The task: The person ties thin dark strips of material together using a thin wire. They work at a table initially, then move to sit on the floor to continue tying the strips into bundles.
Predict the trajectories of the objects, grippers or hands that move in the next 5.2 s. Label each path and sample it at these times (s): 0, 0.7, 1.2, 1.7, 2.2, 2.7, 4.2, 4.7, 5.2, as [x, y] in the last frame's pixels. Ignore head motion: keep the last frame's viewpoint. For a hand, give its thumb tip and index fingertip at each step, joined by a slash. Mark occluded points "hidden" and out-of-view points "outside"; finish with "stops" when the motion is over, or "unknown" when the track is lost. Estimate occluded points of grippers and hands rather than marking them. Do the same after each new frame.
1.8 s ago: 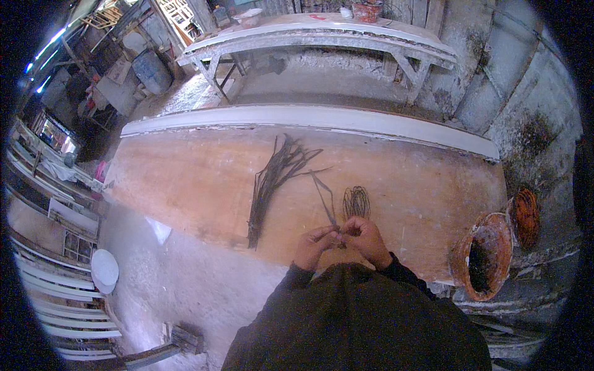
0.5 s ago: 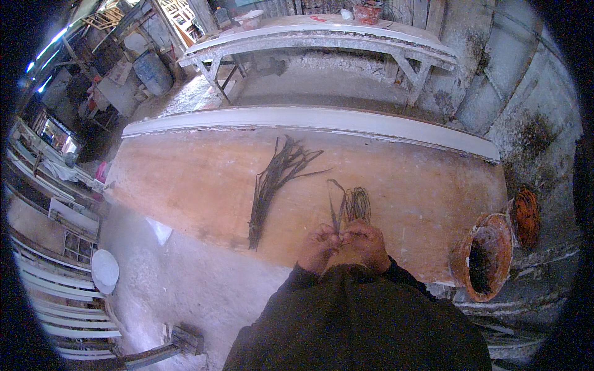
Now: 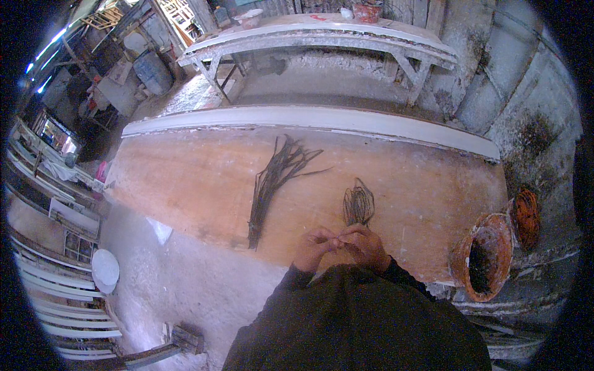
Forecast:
thin dark strip: [344, 226] [338, 239] [338, 237] [339, 237] [337, 236] [331, 232] [336, 231] [354, 232] [331, 239]
left hand: [337, 244]/[335, 240] [336, 247]/[328, 230] [332, 245]/[320, 225] [336, 239]/[332, 235] [336, 243]/[335, 238] [324, 236]/[324, 234] [315, 232]/[311, 225] [330, 260]/[329, 250] [311, 228]/[309, 225]
right hand: [342, 242]/[344, 240] [340, 241]/[339, 235] [338, 238]/[340, 233] [347, 236]/[339, 233] [343, 242]/[344, 238] [336, 245]/[333, 240] [357, 237]/[353, 234] [368, 217]/[370, 212] [362, 257]/[354, 257]

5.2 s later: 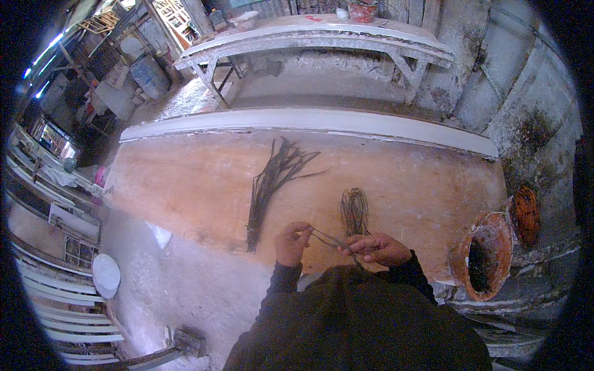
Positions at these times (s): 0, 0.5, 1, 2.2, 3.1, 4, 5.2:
thin dark strip: [330, 241] [351, 242] [335, 240] [340, 229] [366, 235] [341, 243] [341, 231]
left hand: [311, 230]/[308, 227] [334, 252]/[333, 249] [309, 230]/[305, 230] [310, 227]/[306, 226] [346, 262]/[346, 261] [319, 231]/[316, 230] [325, 233]/[325, 231]
right hand: [361, 259]/[354, 259] [364, 227]/[366, 223] [365, 256]/[361, 249] [362, 234]/[372, 221] [372, 222]/[376, 206] [366, 252]/[367, 249] [357, 238]/[359, 235]

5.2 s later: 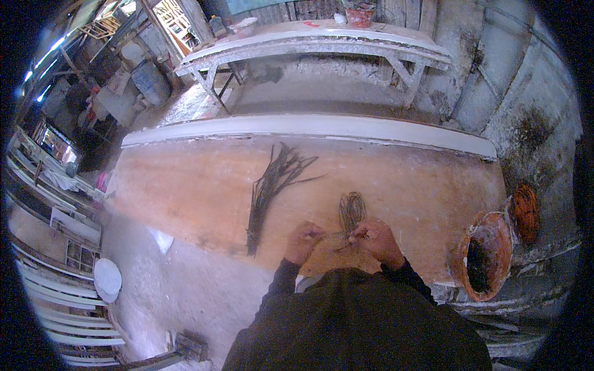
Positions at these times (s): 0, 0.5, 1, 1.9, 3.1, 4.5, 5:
thin dark strip: [338, 235] [364, 228] [325, 247] [371, 236] [370, 238] [352, 237] [358, 234]
left hand: [323, 237]/[322, 235] [333, 250]/[332, 246] [315, 229]/[312, 229] [360, 270]/[363, 265] [354, 265]/[358, 260] [337, 255]/[340, 252] [340, 253]/[341, 253]
right hand: [353, 241]/[355, 238] [379, 218]/[379, 213] [339, 273]/[337, 268] [374, 215]/[375, 210] [370, 222]/[373, 220] [362, 226]/[366, 225] [366, 226]/[368, 222]

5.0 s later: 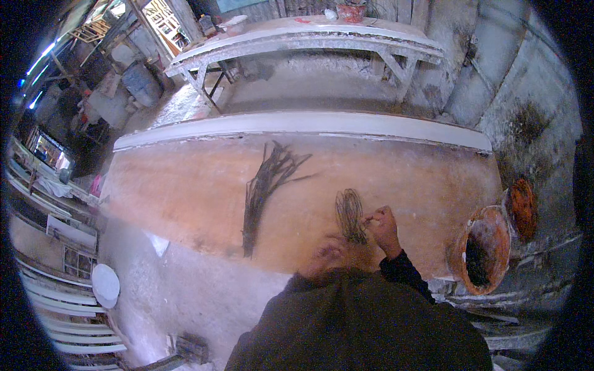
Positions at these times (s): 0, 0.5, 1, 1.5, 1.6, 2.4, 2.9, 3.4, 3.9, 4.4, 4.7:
thin dark strip: [356, 232] [320, 240] [361, 218] [358, 214] [360, 208] [363, 205] [366, 209] stops
bundle of long dark strips: [260, 188] [260, 188] [260, 188] [263, 190] [264, 191] [267, 189] [276, 193] stops
thin dark strip: hidden hidden hidden hidden hidden hidden hidden [252, 238] [291, 240] [307, 242] [308, 244]
left hand: [338, 251]/[339, 252] [293, 217]/[294, 215] [262, 217]/[249, 209] [262, 222]/[258, 219] [260, 221]/[257, 220] [259, 213]/[255, 213] [280, 228]/[277, 228] [253, 233]/[249, 234] [286, 234]/[283, 234] [300, 237]/[300, 236] [303, 240]/[306, 237]
right hand: [364, 223]/[365, 219] [333, 262]/[332, 259] [364, 225]/[366, 222] [360, 228]/[366, 223] [361, 226]/[367, 222] [363, 226]/[365, 221] [319, 243]/[316, 233] [284, 246]/[279, 233] [299, 241]/[297, 235] [310, 242]/[310, 239] [312, 245]/[310, 243]

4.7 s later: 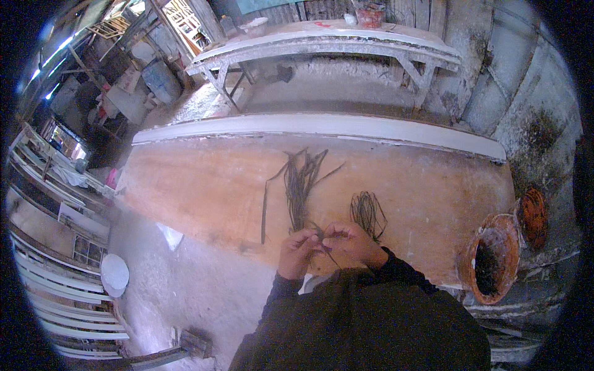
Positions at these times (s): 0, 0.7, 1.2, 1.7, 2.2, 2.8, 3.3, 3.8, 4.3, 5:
thin dark strip: [321, 242] [299, 245] [294, 228] [268, 243] [307, 251] [334, 221] [337, 225] [324, 222] [321, 217] [326, 221]
left hand: [316, 239]/[320, 236] [315, 238]/[315, 239] [297, 228]/[299, 229] [238, 226]/[246, 222] [279, 231]/[286, 233] [313, 240]/[317, 243] [317, 240]/[321, 239] [323, 230]/[333, 230] [319, 233]/[322, 233] [329, 242]/[322, 239]
right hand: [325, 244]/[323, 241] [321, 250]/[318, 246] [322, 254]/[322, 248] [343, 257]/[345, 254] [372, 222]/[371, 222] [357, 209]/[361, 207] [355, 204]/[361, 201] [338, 241]/[334, 237] [335, 251]/[337, 247] [343, 237]/[346, 234]

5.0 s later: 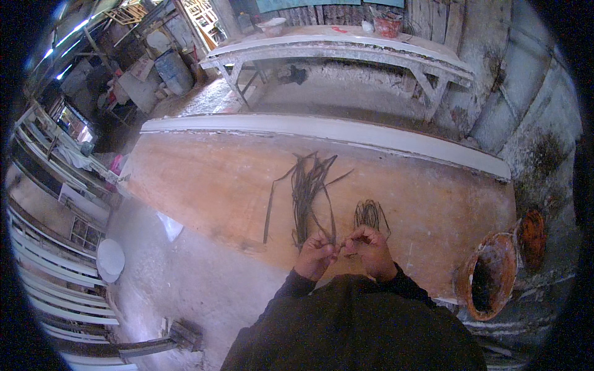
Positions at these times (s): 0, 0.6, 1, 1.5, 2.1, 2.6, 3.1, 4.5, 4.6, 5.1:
thin dark strip: [331, 225] [342, 224] [350, 243] [347, 243] [344, 247] [351, 254] [352, 252] [373, 246] [378, 240] [362, 244]
left hand: [333, 247]/[326, 243] [343, 249]/[334, 245] [344, 257]/[342, 253] [342, 260]/[334, 243] [341, 251]/[327, 232] [346, 256]/[344, 246] [350, 257]/[351, 249] [360, 263]/[362, 251] [364, 261]/[366, 253] [341, 242]/[342, 243]
right hand: [347, 243]/[350, 240] [346, 257]/[347, 253] [350, 249]/[355, 244] [345, 252]/[344, 249] [343, 249]/[346, 246] [354, 252]/[349, 250] [355, 257]/[357, 251] [380, 234]/[383, 235] [378, 234]/[377, 235] [384, 251]/[378, 241]

